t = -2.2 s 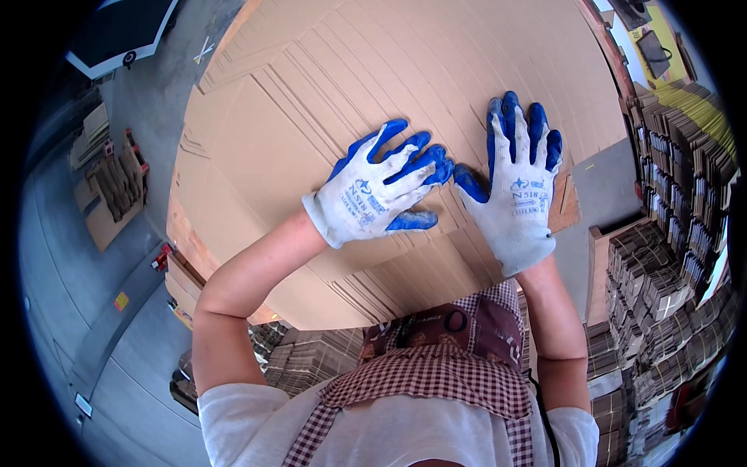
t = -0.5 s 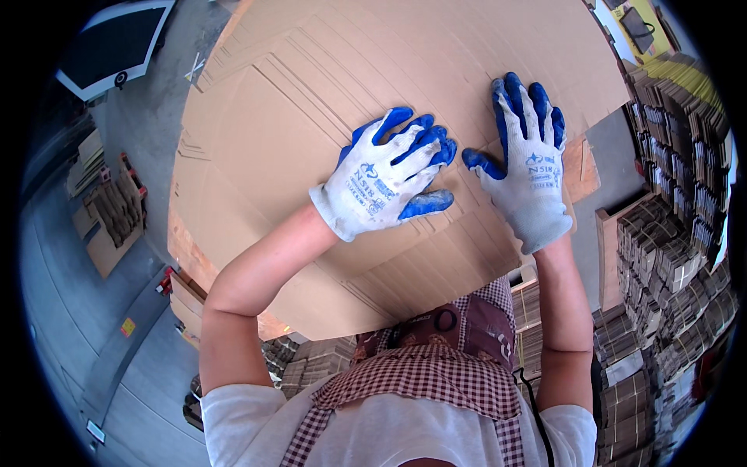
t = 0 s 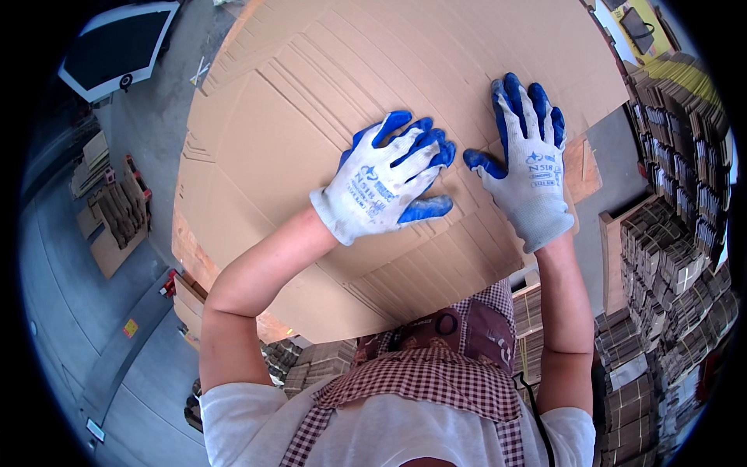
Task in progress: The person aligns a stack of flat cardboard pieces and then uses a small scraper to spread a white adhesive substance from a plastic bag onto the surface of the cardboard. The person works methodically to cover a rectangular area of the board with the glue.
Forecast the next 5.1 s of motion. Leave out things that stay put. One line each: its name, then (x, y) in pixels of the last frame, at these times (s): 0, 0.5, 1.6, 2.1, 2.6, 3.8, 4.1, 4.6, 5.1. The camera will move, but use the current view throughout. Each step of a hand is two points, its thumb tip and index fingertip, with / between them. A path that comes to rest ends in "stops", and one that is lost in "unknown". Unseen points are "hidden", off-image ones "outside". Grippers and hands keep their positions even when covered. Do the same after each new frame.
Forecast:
stack of flat brown cardboard sheets: (399, 146) (401, 151) (386, 160) (399, 158) (394, 152) (379, 162) (376, 163) (372, 162) (369, 165)
left hand: (443, 205)/(448, 155) (406, 195)/(412, 151) (421, 202)/(443, 160) (425, 179)/(437, 154) (413, 183)/(420, 174) (360, 193)/(365, 161) (375, 189)/(390, 155) (383, 219)/(394, 170) (375, 222)/(387, 177)
right hand: (477, 151)/(497, 86) (462, 165)/(492, 97) (455, 173)/(476, 107) (453, 169)/(475, 106) (454, 171)/(476, 108) (447, 174)/(473, 106) (428, 185)/(445, 118) (431, 183)/(445, 119) (416, 190)/(430, 123)

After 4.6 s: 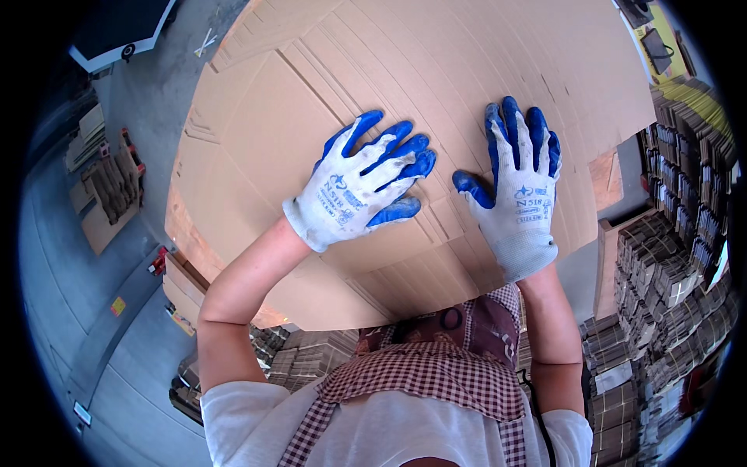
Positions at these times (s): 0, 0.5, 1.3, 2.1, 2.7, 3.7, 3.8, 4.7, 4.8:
stack of flat brown cardboard sheets: (409, 146) (406, 149) (400, 149) (395, 153) (396, 160) (384, 158) (383, 159) (392, 161) (393, 161)
left hand: (415, 208)/(434, 157) (406, 210)/(426, 164) (414, 230)/(439, 176) (403, 233)/(429, 183) (386, 238)/(390, 192) (418, 247)/(417, 191) (419, 247)/(419, 191) (389, 226)/(403, 178) (394, 223)/(404, 177)
right hand: (465, 175)/(491, 111) (450, 181)/(477, 114) unknown

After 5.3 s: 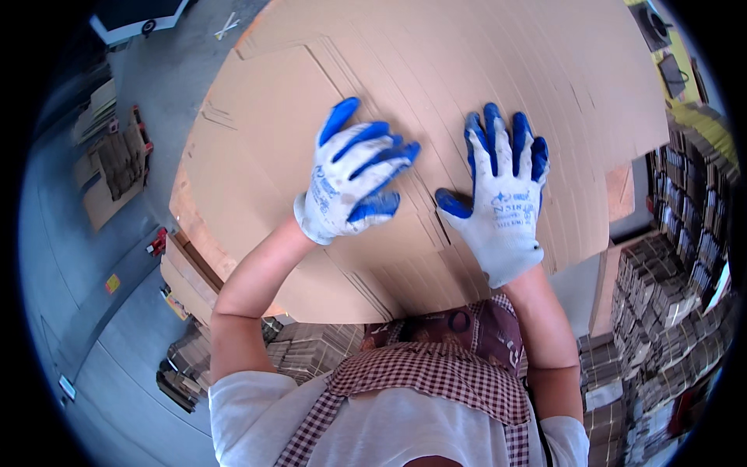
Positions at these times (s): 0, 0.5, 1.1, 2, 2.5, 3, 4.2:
stack of flat brown cardboard sheets: (420, 146) (396, 135) (362, 128) (369, 123) (372, 123) (387, 131) (393, 151)
left hand: (400, 202)/(406, 153) (236, 58)/(228, 40) (235, 45)/(243, 30) (230, 35)/(244, 26) (227, 37)/(239, 32) (240, 27)/(246, 28) (383, 167)/(391, 142)
right hand: (447, 191)/(472, 122) (440, 199)/(458, 130) (439, 226)/(440, 168) (435, 226)/(437, 168) (434, 227)/(437, 170) (436, 221)/(437, 165) (430, 209)/(437, 149)

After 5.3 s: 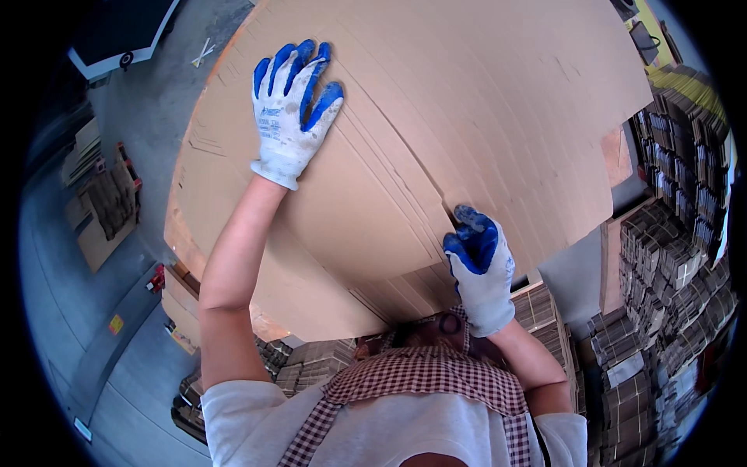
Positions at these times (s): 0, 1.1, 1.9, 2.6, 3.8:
stack of flat brown cardboard sheets: (403, 146) (404, 150) (386, 154) (396, 160) (402, 164)
left hand: (339, 91)/(330, 52) (343, 93)/(336, 54) (395, 228)/(410, 181) (319, 102)/(310, 61) (323, 75)/(313, 42)
right hand: (450, 248)/(462, 215) (454, 222)/(469, 196) (426, 194)/(439, 166) (461, 258)/(472, 235) (444, 266)/(448, 255)

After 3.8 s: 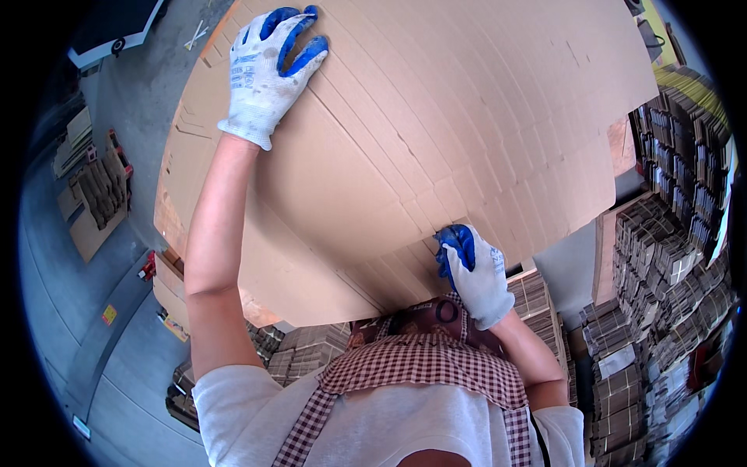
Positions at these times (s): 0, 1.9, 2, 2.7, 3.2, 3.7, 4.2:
stack of flat brown cardboard sheets: (403, 140) (382, 143) (381, 143) (393, 131) stops
left hand: (320, 48)/(312, 15) (355, 169)/(314, 112) (356, 170)/(315, 112) unknown
right hand: (443, 248)/(447, 238) (433, 206)/(432, 165) (434, 206)/(432, 164) (432, 206)/(431, 163) (428, 205)/(428, 162) stops

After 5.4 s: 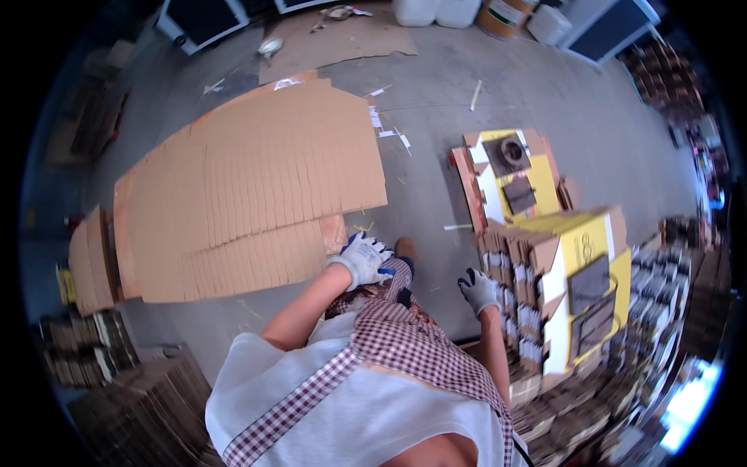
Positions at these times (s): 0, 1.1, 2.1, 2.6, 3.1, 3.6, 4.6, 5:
plastic-lined bowl of white glue: (271, 48) (271, 48) (271, 48) (271, 48) (271, 48) (274, 46) outside outside
small glue-covered scraper: hidden hidden (273, 52) (273, 52) (273, 52) (275, 46) outside outside
left hand: (390, 278)/(388, 255) (441, 95)/(421, 92) (337, 16)/(333, 23) (272, 72)/(283, 75) (264, 57)/(267, 60) (273, 52)/(274, 55) outside outside
right hand: (459, 280)/(469, 270) (492, 122)/(495, 125) (427, 37)/(432, 38) (304, 22)/(305, 25) (280, 59)/(275, 62) (283, 52)/(279, 54) outside outside

